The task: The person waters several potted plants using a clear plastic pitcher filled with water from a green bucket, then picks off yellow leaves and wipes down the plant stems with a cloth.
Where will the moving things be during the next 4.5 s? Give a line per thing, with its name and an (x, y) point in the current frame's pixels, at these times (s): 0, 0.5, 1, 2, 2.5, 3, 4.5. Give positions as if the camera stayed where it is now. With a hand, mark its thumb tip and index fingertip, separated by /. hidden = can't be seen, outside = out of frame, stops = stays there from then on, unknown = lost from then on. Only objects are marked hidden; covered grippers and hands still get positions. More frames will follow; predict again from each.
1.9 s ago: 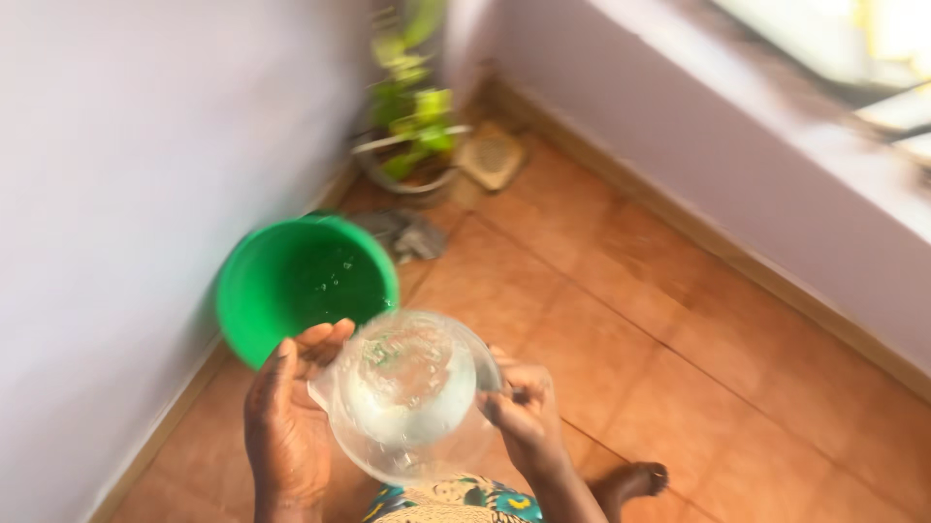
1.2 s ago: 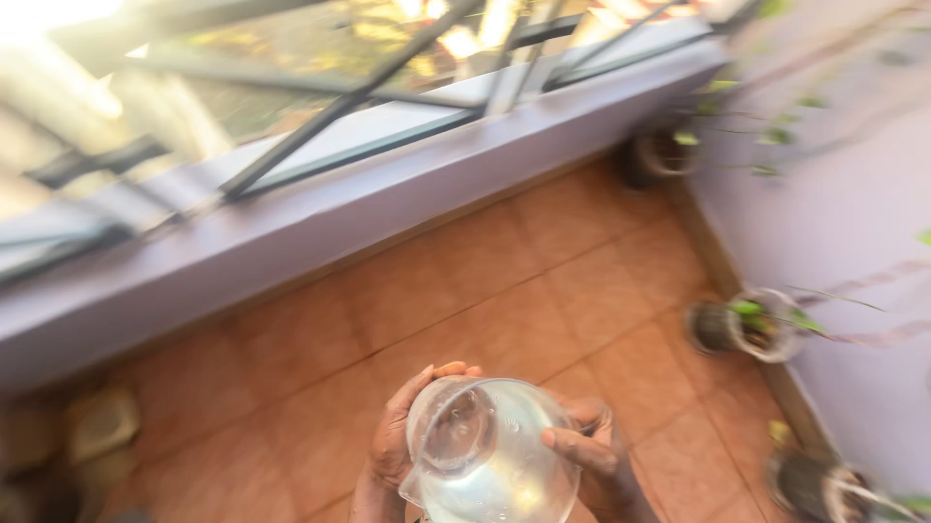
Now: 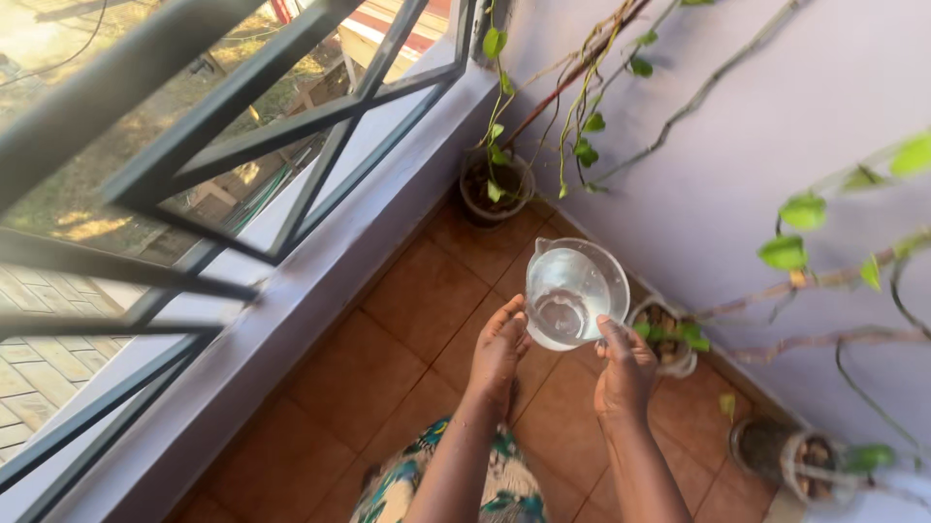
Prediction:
clear plastic pitcher: (575, 295) (581, 199) (584, 190) (623, 181) (648, 173) (578, 275) (573, 420)
left hand: (518, 315)/(521, 297) (560, 228)/(544, 219) (568, 225)/(553, 212) (591, 221)/(585, 206) (593, 221)/(584, 206) (552, 268)/(537, 260) (701, 407)/(719, 375)
right hand: (606, 323)/(608, 330) (599, 203)/(610, 225) (602, 187)/(621, 207) (645, 182)/(651, 201) (676, 204)/(679, 212) (605, 301)/(601, 300) (725, 321)/(705, 300)

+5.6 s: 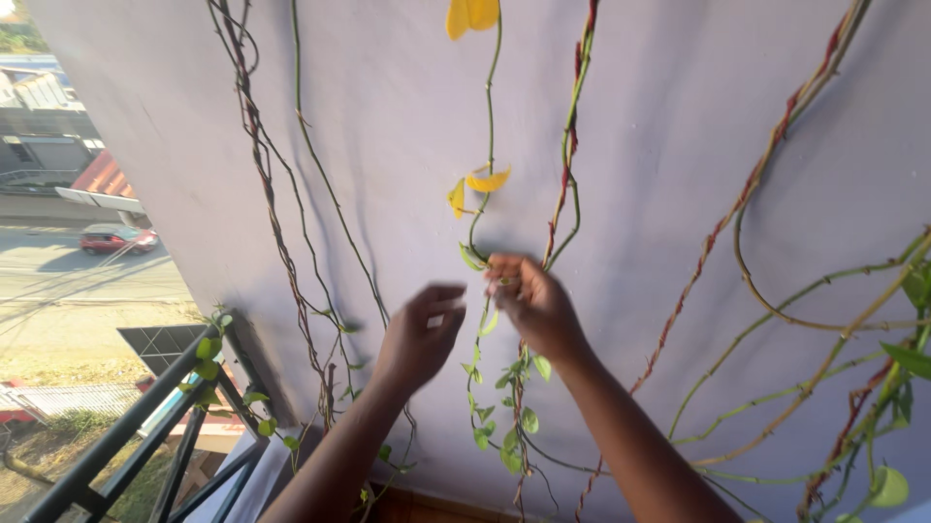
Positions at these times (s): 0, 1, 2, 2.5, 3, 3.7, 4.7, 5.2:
bunch of yellow leaves: (477, 186) (508, 296) (478, 201) (540, 58) outside outside outside (588, 176)
left hand: (459, 310)/(458, 292) (491, 193)/(478, 183) (502, 266)/(504, 264) (498, 50)/(500, 33) (508, 56)/(514, 42) outside outside (510, 199)/(517, 196)
right hand: (492, 286)/(488, 260) (511, 293)/(517, 284) (484, 179)/(481, 191) (544, 19)/outside outside outside outside (563, 106)/(584, 130)

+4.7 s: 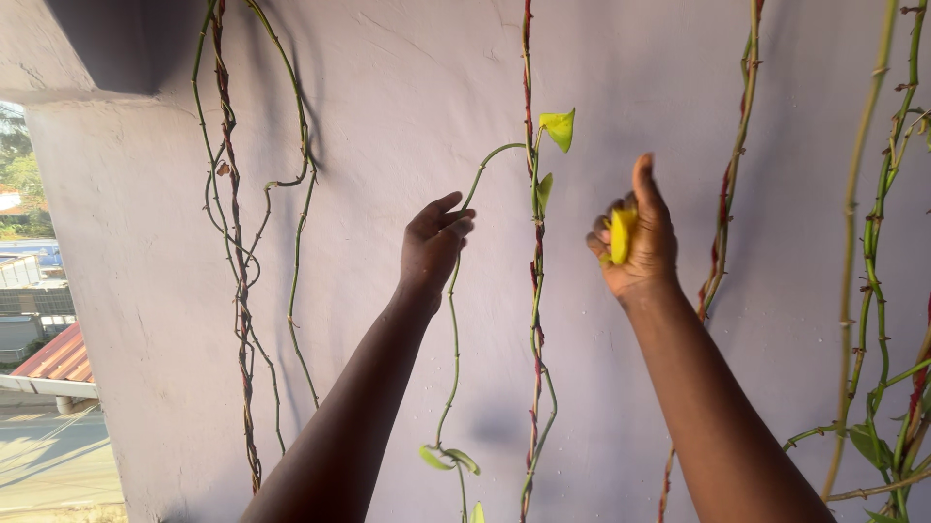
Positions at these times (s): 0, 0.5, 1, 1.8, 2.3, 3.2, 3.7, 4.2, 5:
bunch of yellow leaves: (620, 235) (558, 365) outside outside outside outside outside outside outside
left hand: (465, 224)/(458, 197) (489, 392)/(496, 386) outside outside outside outside outside outside outside
right hand: (646, 163)/(629, 194) (526, 311)/(547, 329) outside outside outside outside outside outside outside

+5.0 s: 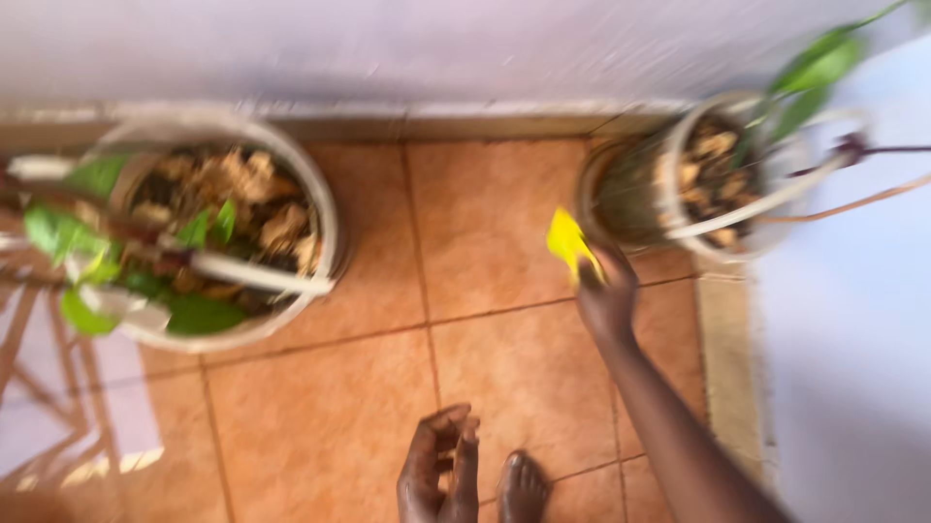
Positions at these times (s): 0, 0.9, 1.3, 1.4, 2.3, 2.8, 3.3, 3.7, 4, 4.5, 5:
bunch of yellow leaves: (572, 244) (724, 204) stops
left hand: (468, 431)/(462, 411) outside/(397, 513) outside outside outside outside outside unknown
right hand: (579, 257)/(587, 246) (536, 401)/(570, 361) unknown

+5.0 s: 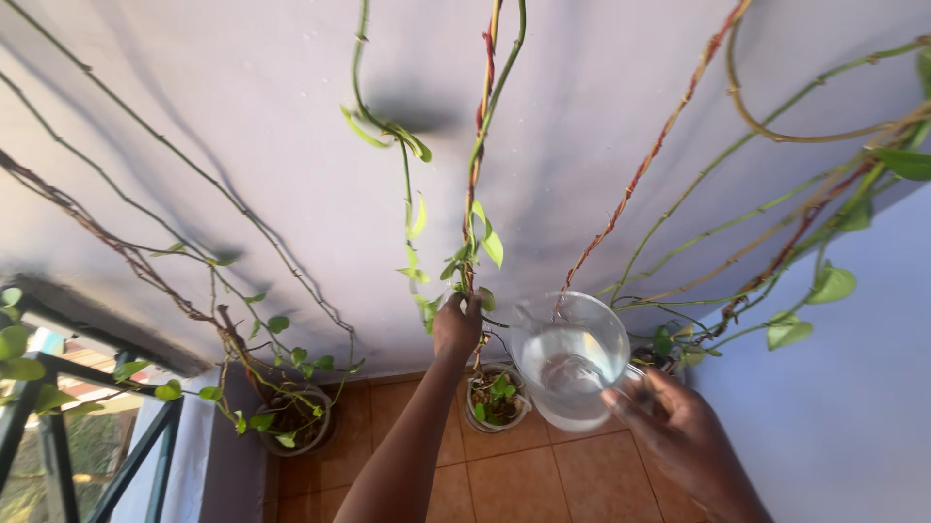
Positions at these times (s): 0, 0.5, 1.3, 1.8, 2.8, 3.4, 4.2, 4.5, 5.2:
clear plastic pitcher: (570, 360) (533, 286) (721, 432) outside hidden hidden outside outside outside
left hand: (476, 297)/(466, 300) (436, 232)/(421, 211) (471, 274)/(424, 237) outside unknown
right hand: (610, 397)/(617, 400) (564, 283)/(587, 292) (769, 508)/(758, 510) outside unknown

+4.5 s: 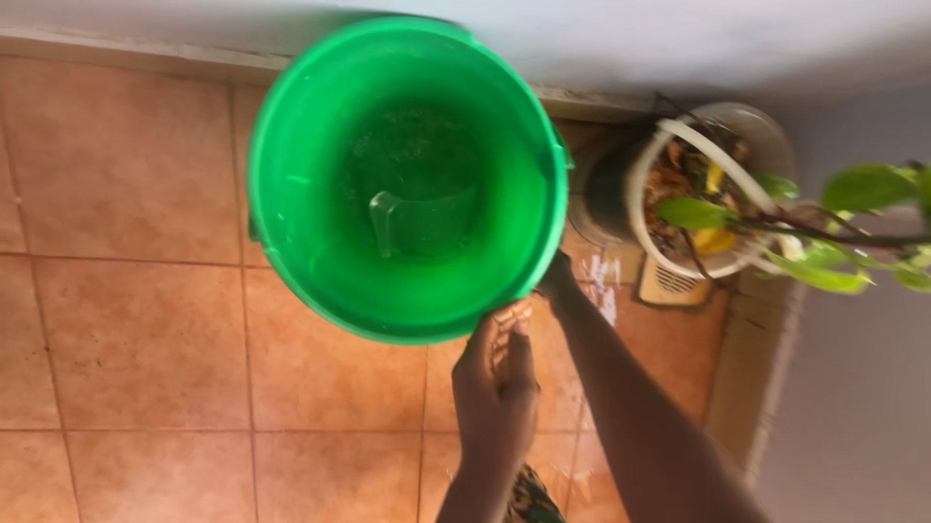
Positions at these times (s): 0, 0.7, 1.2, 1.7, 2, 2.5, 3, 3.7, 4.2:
clear plastic pitcher: (422, 222) (452, 163) (448, 213) (706, 491) outside outside (609, 373) (452, 200) hidden
grey cloth: (552, 265) (597, 318) (586, 355) (572, 331) (662, 349) (662, 375) (675, 365) (707, 410) hidden
left hand: (522, 322)/(527, 300) (462, 207)/(431, 174) (402, 216)/(391, 217) (574, 383)/(560, 344) (698, 427)/(701, 374) (716, 502)/(728, 456) (484, 356)/(481, 272) (420, 246)/(385, 223) (828, 245)/(876, 222)
right hand: (538, 260)/(535, 259) (640, 314)/(598, 292) (606, 344)/(593, 330) (610, 310)/(589, 297) (709, 307)/(677, 295) (712, 336)/(679, 351) (737, 352)/(692, 328) (725, 397)/(703, 343) unknown

